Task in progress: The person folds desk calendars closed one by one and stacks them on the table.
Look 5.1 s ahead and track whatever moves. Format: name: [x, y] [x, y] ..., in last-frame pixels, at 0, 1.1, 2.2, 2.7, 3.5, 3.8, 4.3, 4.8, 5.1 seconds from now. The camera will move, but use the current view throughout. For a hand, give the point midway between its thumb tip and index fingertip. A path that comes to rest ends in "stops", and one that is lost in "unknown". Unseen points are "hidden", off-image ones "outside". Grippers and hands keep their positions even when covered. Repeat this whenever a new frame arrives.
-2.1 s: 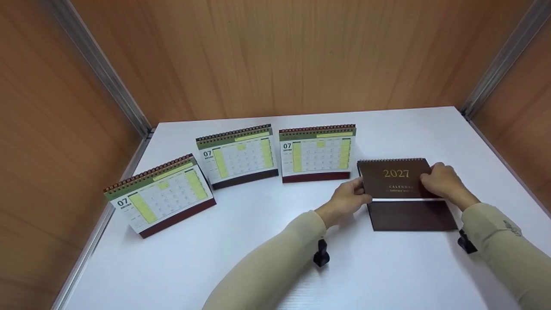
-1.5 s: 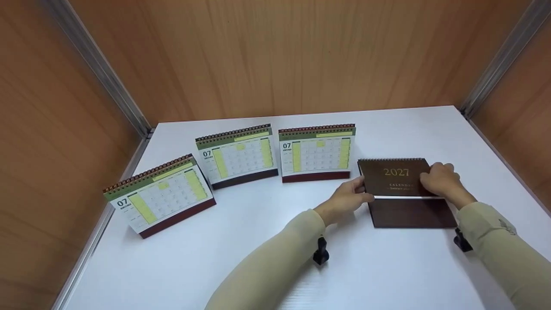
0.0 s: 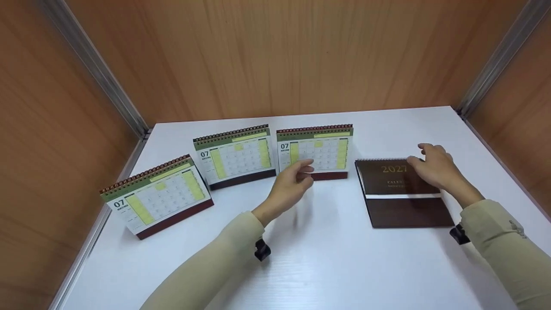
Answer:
left hand: [309, 170] [270, 155] [276, 159] stops
right hand: [411, 150] [364, 127] [347, 131] [345, 133] [344, 128] [344, 126] [341, 122] [343, 114] [346, 111]

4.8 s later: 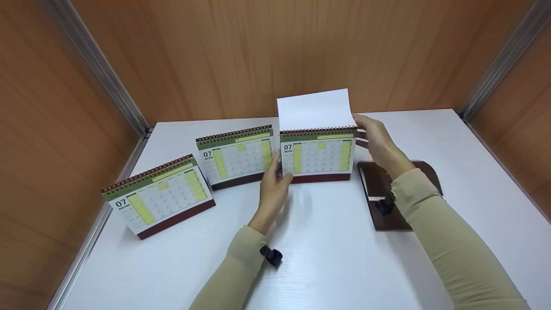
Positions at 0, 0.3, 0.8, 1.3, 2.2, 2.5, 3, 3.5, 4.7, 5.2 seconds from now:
right hand: [347, 116] [350, 113] [352, 111] [356, 112] [359, 116] [358, 120] [358, 129] [356, 137] [355, 147] [357, 144]

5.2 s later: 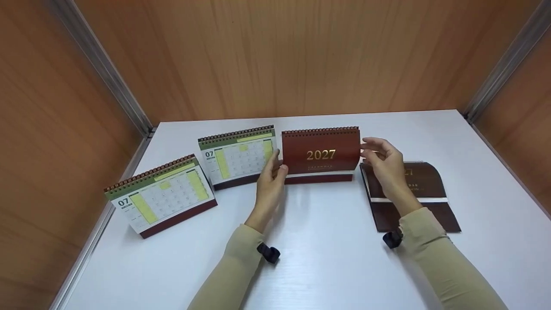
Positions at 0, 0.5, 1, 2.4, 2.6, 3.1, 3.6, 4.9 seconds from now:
red desk calendar: [320, 156] [320, 156] [320, 155] [320, 156] [320, 155] [321, 157] [323, 161] [318, 184]
left hand: [277, 157] [277, 152] [280, 147] [280, 147] [280, 147] [281, 147] [282, 147] [278, 169]
right hand: [359, 145] [351, 138] [352, 138] [349, 140] [349, 141] [352, 140] [356, 143] [349, 165]

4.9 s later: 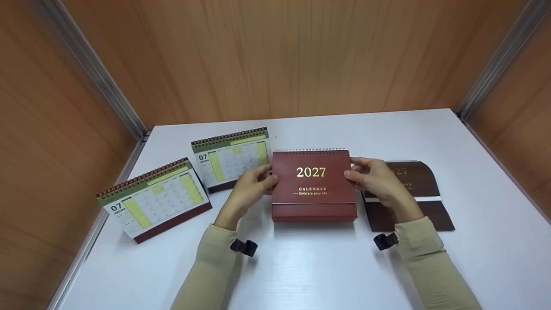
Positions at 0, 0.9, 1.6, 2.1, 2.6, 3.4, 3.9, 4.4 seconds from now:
red desk calendar: [313, 185] [312, 191] [312, 192] [313, 194] [313, 196] stops
left hand: [272, 171] [274, 173] [273, 172] [274, 174] [277, 176] [276, 180] stops
right hand: [343, 166] [342, 168] [340, 170] [339, 171] [339, 173] [338, 176] stops

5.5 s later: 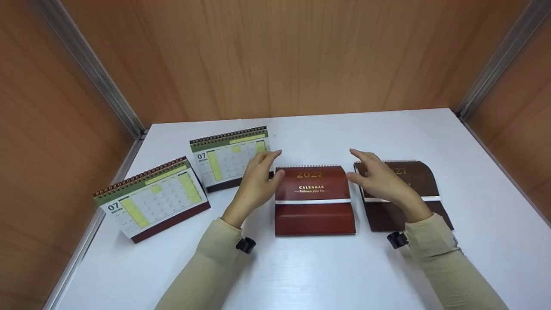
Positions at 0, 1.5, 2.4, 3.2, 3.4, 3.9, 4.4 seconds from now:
right hand: [345, 163] [318, 176] [315, 183] stops

